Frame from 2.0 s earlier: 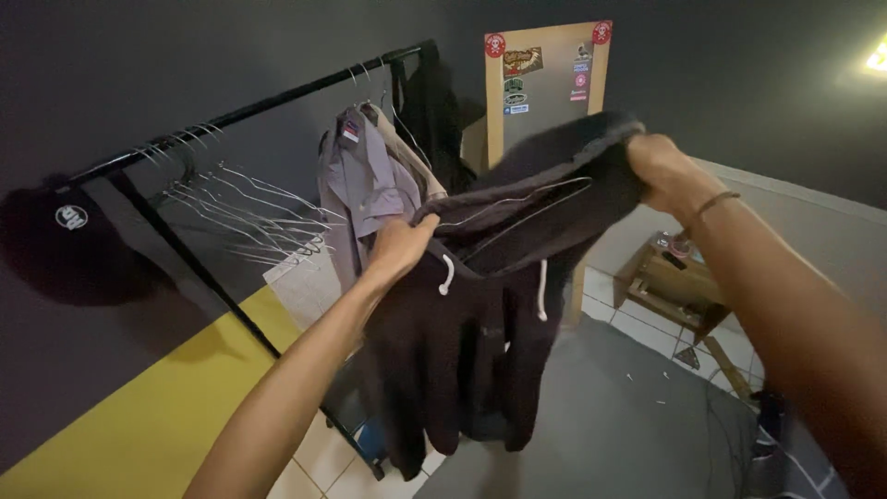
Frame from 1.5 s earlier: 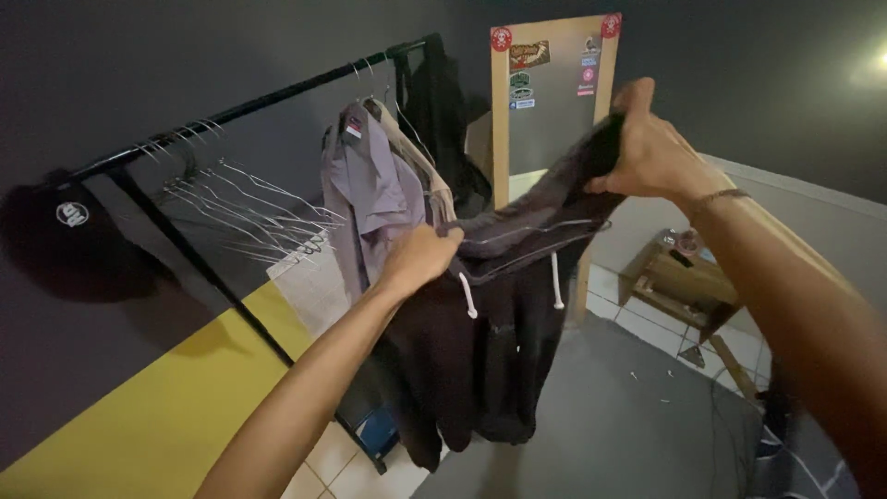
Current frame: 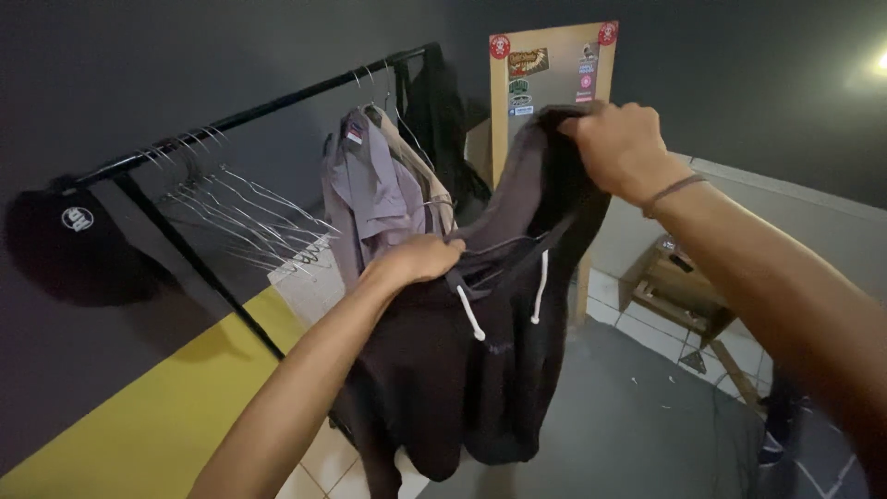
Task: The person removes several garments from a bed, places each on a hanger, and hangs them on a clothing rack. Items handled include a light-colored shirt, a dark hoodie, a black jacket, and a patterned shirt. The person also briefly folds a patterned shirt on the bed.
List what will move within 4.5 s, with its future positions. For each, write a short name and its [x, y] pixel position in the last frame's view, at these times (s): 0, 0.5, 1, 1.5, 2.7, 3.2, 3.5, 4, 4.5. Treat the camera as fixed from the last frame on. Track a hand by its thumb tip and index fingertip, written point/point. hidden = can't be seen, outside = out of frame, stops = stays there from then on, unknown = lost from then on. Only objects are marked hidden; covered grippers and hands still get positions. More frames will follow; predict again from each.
dark hoodie with white drawstrings: [471, 337] [495, 326] [495, 318] [470, 330] [489, 343] [511, 335] [533, 337] [524, 316] [565, 301]
thin wire hanger: [478, 252] [472, 236] [476, 244] [473, 236] [494, 238] [527, 223] [529, 217] [530, 174] [577, 160]
left hand: [461, 244]/[438, 251] [474, 224]/[454, 230] [453, 237]/[437, 240] [435, 235]/[420, 237] [483, 229]/[478, 205] [492, 228]/[467, 193] [493, 219]/[463, 216] [481, 200]/[457, 182] [424, 199]/[419, 206]
right hand: [594, 141]/[553, 117] [589, 117]/[563, 88] [621, 114]/[589, 89] [617, 131]/[575, 94] [460, 167]/[486, 198] [519, 139]/[556, 176] [525, 122]/[528, 153] [520, 178]/[528, 185] [559, 132]/[575, 162]

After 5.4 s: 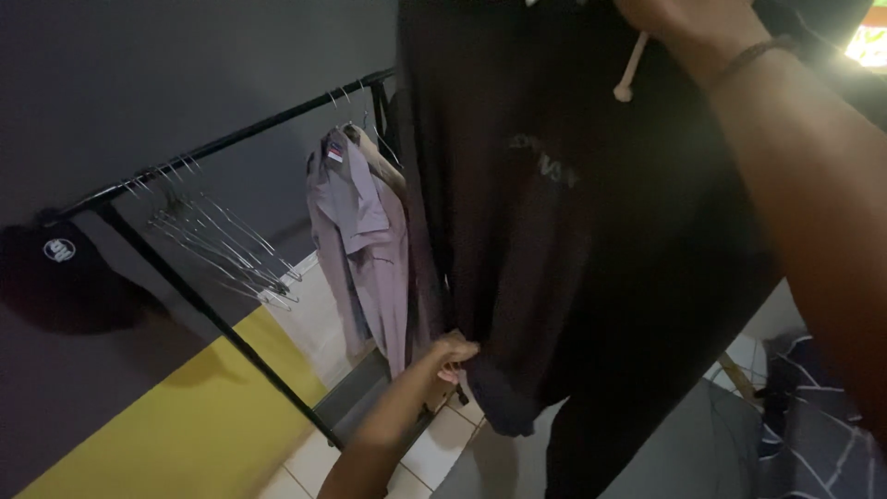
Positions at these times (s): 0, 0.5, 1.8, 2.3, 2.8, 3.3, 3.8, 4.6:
dark hoodie with white drawstrings: [589, 208] [584, 219] hidden [580, 330] [452, 327] [352, 244] [318, 219] [316, 206]
thin wire hanger: hidden hidden hidden [543, 142] [454, 198] [369, 164] [327, 163] [318, 154]
left hand: [481, 339]/[460, 346] [466, 317]/[462, 317] [396, 267]/[376, 257] [384, 211]/[371, 200] [366, 266]/[349, 256] [322, 201]/[321, 176] [303, 169]/[282, 131] [305, 170]/[275, 133]

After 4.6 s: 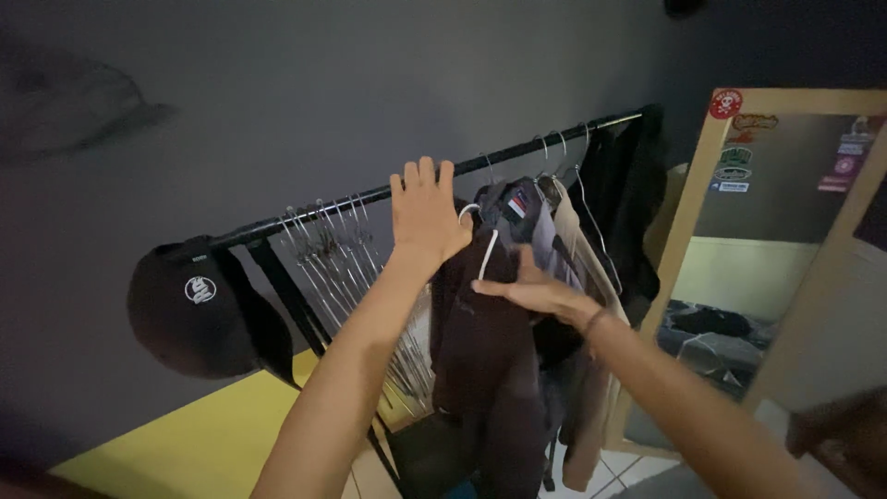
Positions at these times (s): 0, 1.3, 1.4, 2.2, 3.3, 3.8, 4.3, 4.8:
left hand: [465, 217]/[443, 167] [478, 241]/[457, 167] [482, 246]/[459, 164] outside unknown
right hand: [475, 285]/[524, 234] [522, 248]/[542, 180] [531, 272]/[542, 206] outside unknown

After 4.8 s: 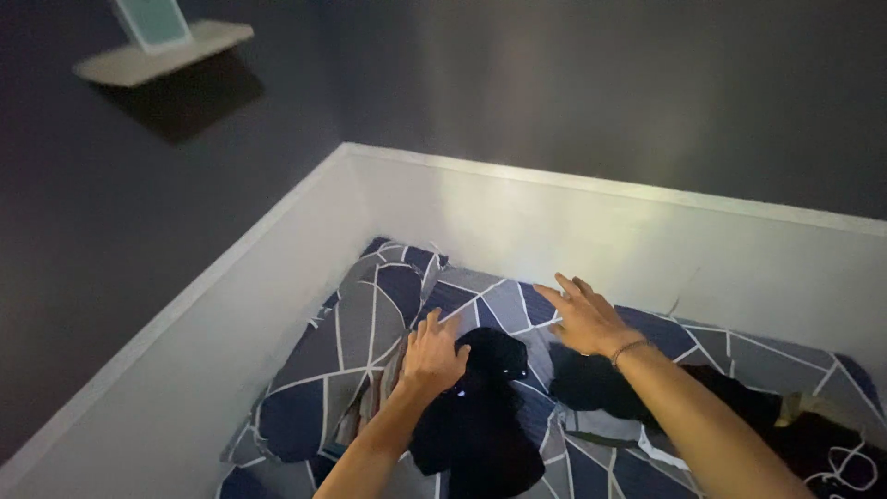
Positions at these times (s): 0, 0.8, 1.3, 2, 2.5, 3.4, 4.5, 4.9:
black shorts: [478, 430] [478, 430] [478, 430] [460, 428] [475, 406] [535, 387] outside outside
left hand: [466, 350]/[455, 318] [448, 417]/[444, 396] [454, 436]/[446, 431] [448, 417]/[446, 408] [459, 350]/[459, 340] [465, 374]/[454, 350] [640, 435]/[573, 423] outside/[511, 470]
right hand: [553, 331]/[535, 288] [491, 412]/[486, 384] [473, 455]/[475, 440] [463, 434]/[473, 391] [485, 371]/[492, 368] [584, 293]/[583, 278] outside outside/[651, 476]

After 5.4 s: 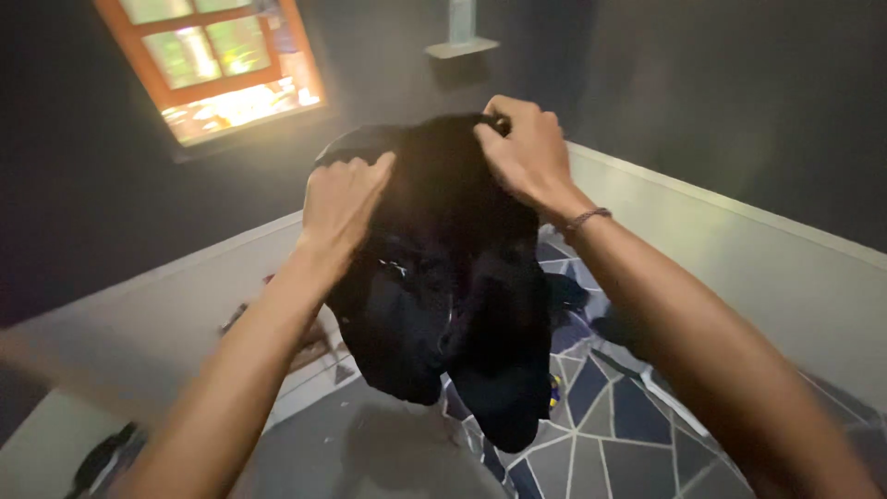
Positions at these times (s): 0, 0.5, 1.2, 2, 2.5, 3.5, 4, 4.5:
black shorts: [450, 277] [284, 362] outside outside outside outside outside outside
left hand: [375, 189]/[378, 168] [99, 309]/[94, 281] outside outside outside outside outside outside
right hand: [483, 131]/[487, 131] [264, 205]/[287, 217] [41, 411]/[47, 408] outside unknown

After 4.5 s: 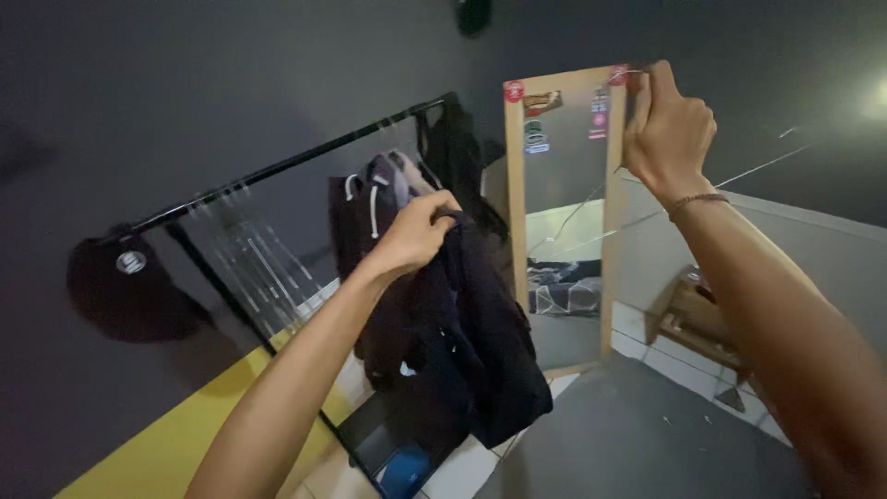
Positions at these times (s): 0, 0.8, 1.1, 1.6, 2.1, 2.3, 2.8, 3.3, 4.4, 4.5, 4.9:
black shorts: [471, 340] [484, 322] [492, 331] [502, 334] [504, 340] [502, 338] [535, 289] [525, 278] [521, 269] [516, 270] [523, 281]
thin wire hanger: [651, 187] [605, 262] [598, 267] [588, 254] [590, 251] [595, 253] [598, 252] [635, 229] [605, 210] [603, 209] [595, 201]
left hand: [454, 217]/[456, 215] [489, 203]/[493, 193] [498, 209]/[501, 199] [506, 222]/[511, 210] [504, 214]/[496, 203] [504, 216]/[494, 208] [482, 259]/[462, 223] [475, 222]/[470, 209] [522, 196]/[515, 189] [515, 192]/[505, 189] [495, 182]/[484, 179]
right hand: [643, 76]/[638, 82] [545, 227]/[539, 232] [550, 235]/[540, 240] [556, 236]/[559, 241] [547, 220]/[539, 234] [530, 207]/[535, 222] [549, 155]/[546, 159] [599, 127]/[618, 101] [609, 104]/[615, 97] [597, 106]/[605, 96] [561, 131]/[579, 95]

